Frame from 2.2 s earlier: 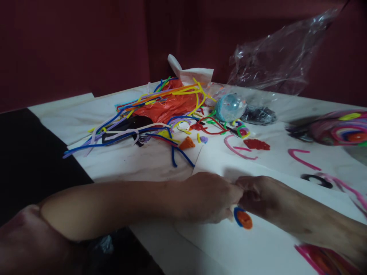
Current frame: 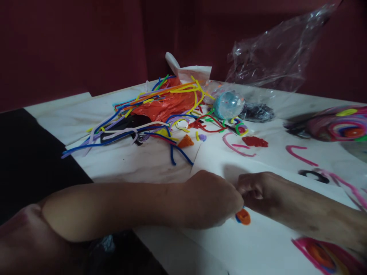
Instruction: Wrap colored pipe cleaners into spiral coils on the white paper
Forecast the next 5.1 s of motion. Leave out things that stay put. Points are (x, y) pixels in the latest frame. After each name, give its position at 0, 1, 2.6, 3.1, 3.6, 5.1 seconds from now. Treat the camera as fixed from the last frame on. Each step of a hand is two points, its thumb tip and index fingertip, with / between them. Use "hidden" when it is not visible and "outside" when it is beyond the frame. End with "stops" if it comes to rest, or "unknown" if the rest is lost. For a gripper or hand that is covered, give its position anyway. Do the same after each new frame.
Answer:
left hand: (227, 211)/(223, 213) (233, 211)/(228, 209) (221, 211)/(215, 220) (220, 211)/(216, 222) (219, 212)/(218, 222) (234, 211)/(233, 211)

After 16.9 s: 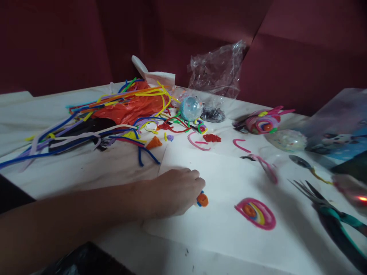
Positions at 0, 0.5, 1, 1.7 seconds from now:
left hand: (193, 197)/(192, 197) (194, 198)/(193, 197) (196, 198)/(195, 195) (188, 200)/(195, 189)

